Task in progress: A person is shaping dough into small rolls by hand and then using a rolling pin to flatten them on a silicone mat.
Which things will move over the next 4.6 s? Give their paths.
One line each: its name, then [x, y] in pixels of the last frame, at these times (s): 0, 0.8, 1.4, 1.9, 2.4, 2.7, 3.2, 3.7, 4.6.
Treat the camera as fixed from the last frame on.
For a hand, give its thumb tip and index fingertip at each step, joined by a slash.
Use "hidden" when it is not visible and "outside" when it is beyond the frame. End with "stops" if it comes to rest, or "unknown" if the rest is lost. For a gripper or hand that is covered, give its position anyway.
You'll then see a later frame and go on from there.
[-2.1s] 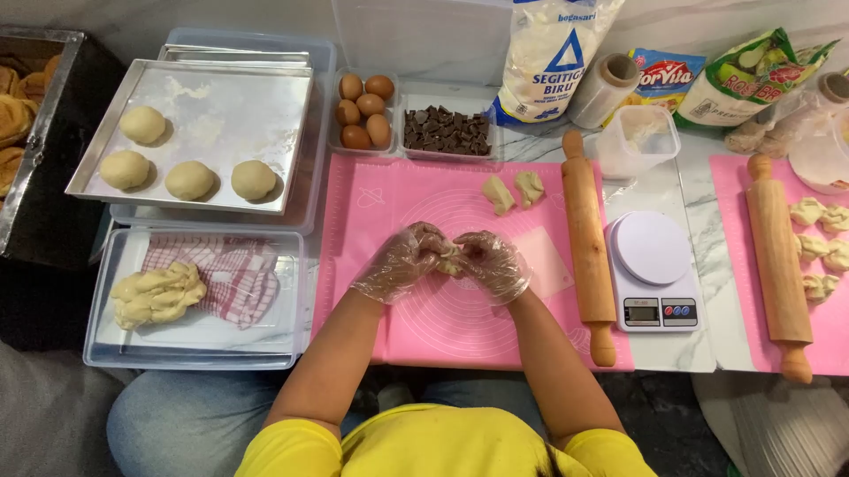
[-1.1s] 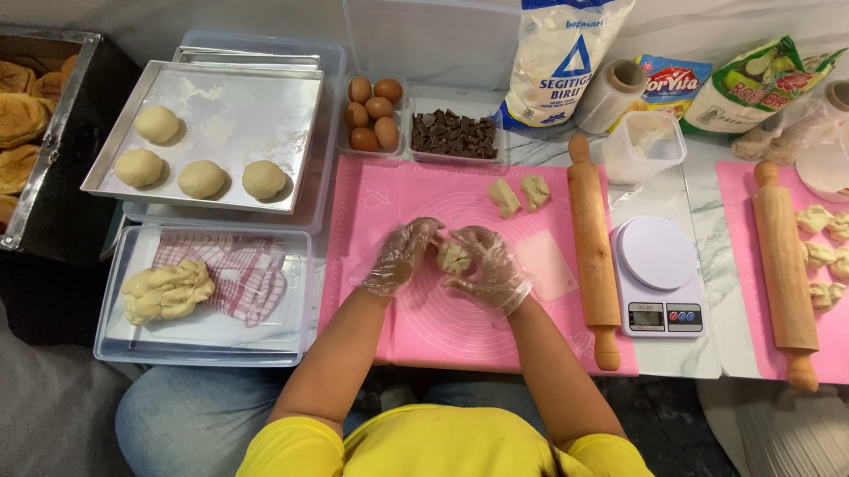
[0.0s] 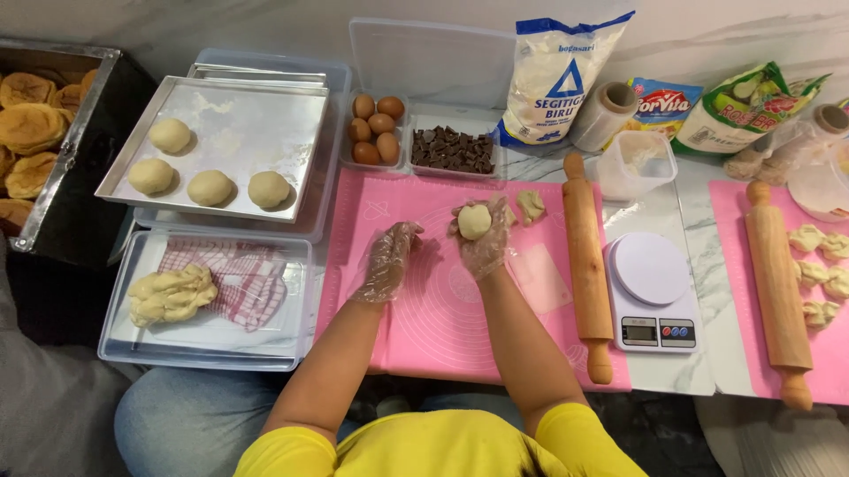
pale round dough ball: [474, 221] [471, 216] [448, 216] [459, 216] [444, 206] [458, 224] [445, 212] [448, 218] [448, 221]
left hand: [414, 226]/[428, 229] [443, 192]/[442, 161] [420, 173]/[463, 167] [413, 174]/[467, 173] [428, 174]/[462, 182] [428, 182]/[463, 196] [410, 179]/[452, 187] [420, 181]/[468, 190] [435, 175]/[462, 183]
right hand: [508, 198]/[470, 204] [515, 218]/[474, 204] [474, 216]/[469, 187] [424, 228]/[450, 183] [439, 190]/[478, 168] [432, 235]/[451, 205] [424, 218]/[448, 191] [425, 229]/[438, 201] [420, 240]/[433, 210]

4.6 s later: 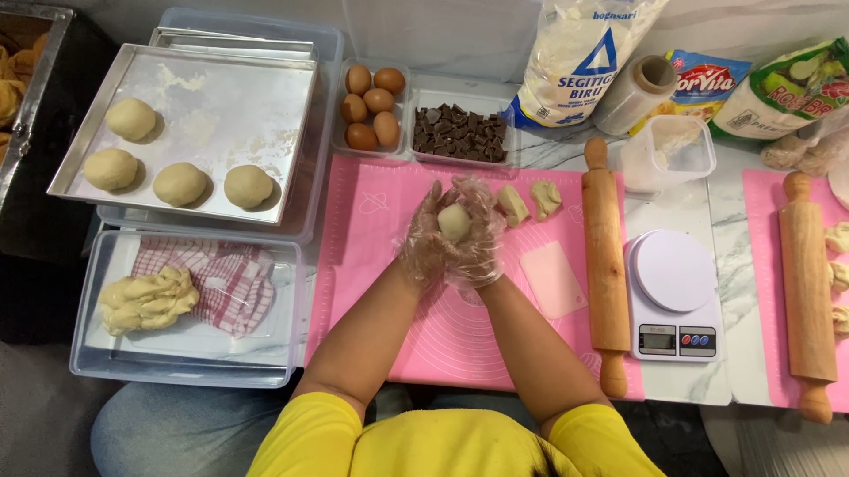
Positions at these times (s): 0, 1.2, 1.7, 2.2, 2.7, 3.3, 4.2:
pale round dough ball: [454, 223] [451, 225] [459, 240] [445, 219] [457, 231] stops
left hand: [440, 174]/[472, 185] [415, 174]/[479, 178] [448, 176]/[501, 195] [407, 174]/[463, 181] [426, 168]/[476, 186] [422, 169]/[482, 186] [421, 173]/[479, 186]
right hand: [423, 239]/[436, 206] [481, 234]/[484, 171] [455, 232]/[461, 174] [427, 240]/[469, 178] [417, 229]/[452, 200] [410, 244]/[443, 201] [423, 253]/[456, 200]

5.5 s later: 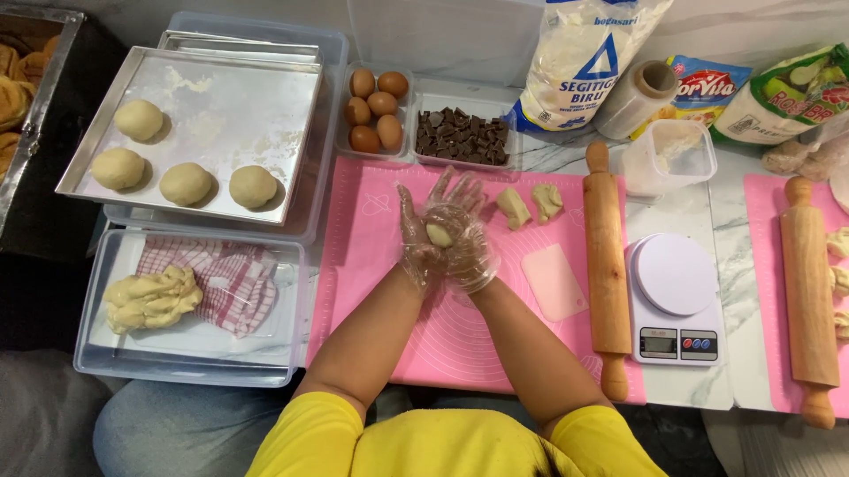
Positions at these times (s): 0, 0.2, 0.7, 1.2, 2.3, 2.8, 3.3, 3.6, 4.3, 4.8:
left hand: [395, 178]/[457, 167] [387, 185]/[442, 164] [395, 175]/[454, 164] [416, 175]/[466, 182] [401, 170]/[468, 167] [393, 176]/[448, 159] [398, 173]/[459, 167] [401, 167]/[468, 161] [397, 174]/[474, 170] [418, 180]/[469, 158]
right hand: [423, 238]/[440, 208] [424, 240]/[448, 201] [424, 248]/[424, 225] [437, 244]/[461, 195] [408, 253]/[426, 202] [424, 238]/[445, 198] [427, 238]/[451, 195] [422, 245]/[451, 195] [413, 243]/[450, 195] [429, 234]/[444, 206]

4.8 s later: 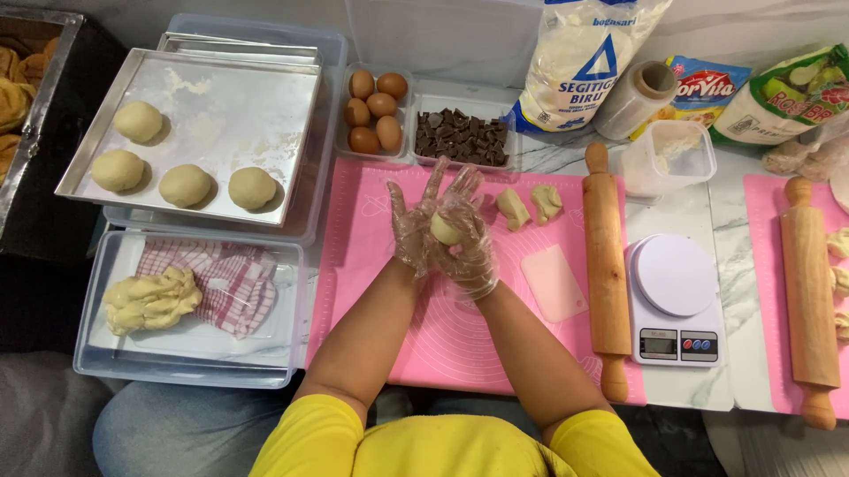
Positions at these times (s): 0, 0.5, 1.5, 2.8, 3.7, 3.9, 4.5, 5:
pale round dough ball: [447, 227] [453, 236] [453, 243] [463, 233] [448, 235] [445, 235] [441, 229] [464, 237]
left hand: [417, 178]/[468, 156] [411, 180]/[472, 182] [421, 250]/[428, 194] [411, 159]/[484, 174] [408, 162]/[471, 173] [410, 162]/[469, 168] [398, 169]/[464, 165] [398, 188]/[449, 152]
right hand: [428, 233]/[443, 204] [434, 242]/[457, 196] [412, 251]/[426, 194] [423, 237]/[455, 205] [426, 232]/[447, 192] [421, 241]/[456, 189] [407, 226]/[450, 190] [446, 251]/[491, 233]

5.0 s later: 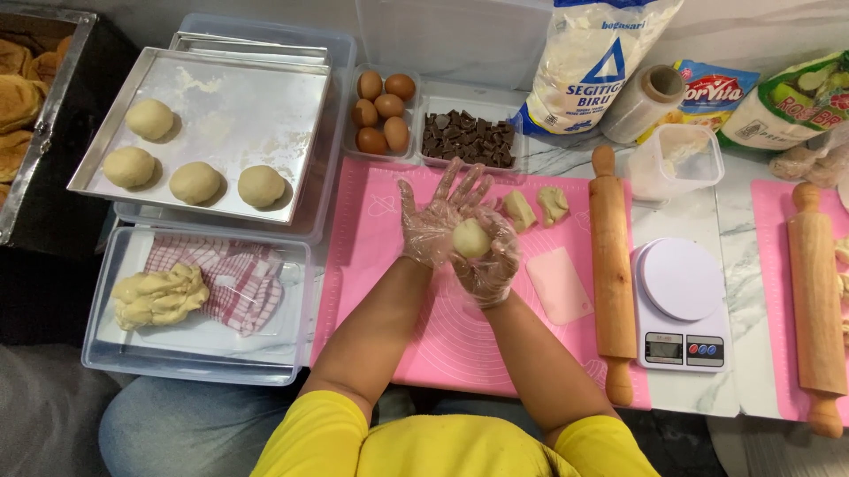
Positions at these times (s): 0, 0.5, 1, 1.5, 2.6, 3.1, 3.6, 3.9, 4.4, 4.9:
pale round dough ball: [471, 238] [458, 225] [453, 235] stops
left hand: [406, 189]/[457, 153] [422, 179]/[480, 183] [432, 187]/[487, 181] [422, 175]/[486, 163] [417, 175]/[487, 178] [419, 169]/[490, 178] [402, 177]/[471, 169] [405, 172]/[471, 174] [413, 177]/[480, 181] [411, 186]/[467, 190]
right hand: [452, 252]/[498, 234] [432, 240]/[480, 197] [425, 246]/[438, 213] [436, 229]/[463, 194] [434, 224]/[460, 193] [417, 240]/[456, 198] [410, 248]/[449, 200] [455, 256]/[456, 198] [497, 242]/[497, 192] [479, 244]/[482, 189]

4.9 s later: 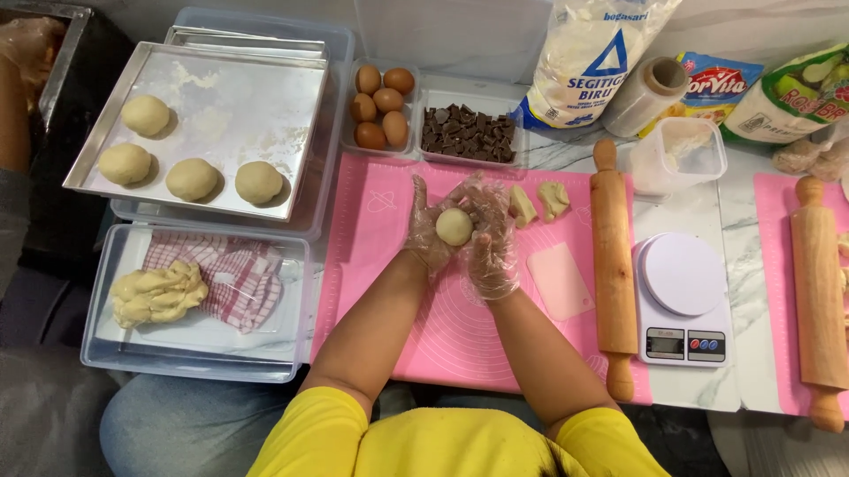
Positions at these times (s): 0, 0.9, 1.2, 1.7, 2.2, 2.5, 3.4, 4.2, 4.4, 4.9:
pale round dough ball: [454, 227] [453, 223] [451, 218] [496, 202] [472, 189] [477, 198] [468, 211] [491, 229] [488, 226] [469, 217]
left hand: [410, 180]/[466, 183] [399, 175]/[466, 164] [396, 182]/[443, 151] [429, 174]/[462, 162] [455, 179]/[472, 179] [455, 180]/[484, 197] [452, 178]/[484, 179] [473, 205]/[517, 212] [470, 192]/[516, 212] [446, 181]/[493, 193]
right hand: [479, 237]/[482, 182] [470, 233]/[478, 185] [435, 219]/[446, 185] [518, 197]/[504, 173] [443, 209]/[492, 162] [447, 203]/[494, 163] [480, 216]/[494, 174] [529, 203]/[524, 168] [522, 211]/[514, 168] [483, 206]/[466, 184]

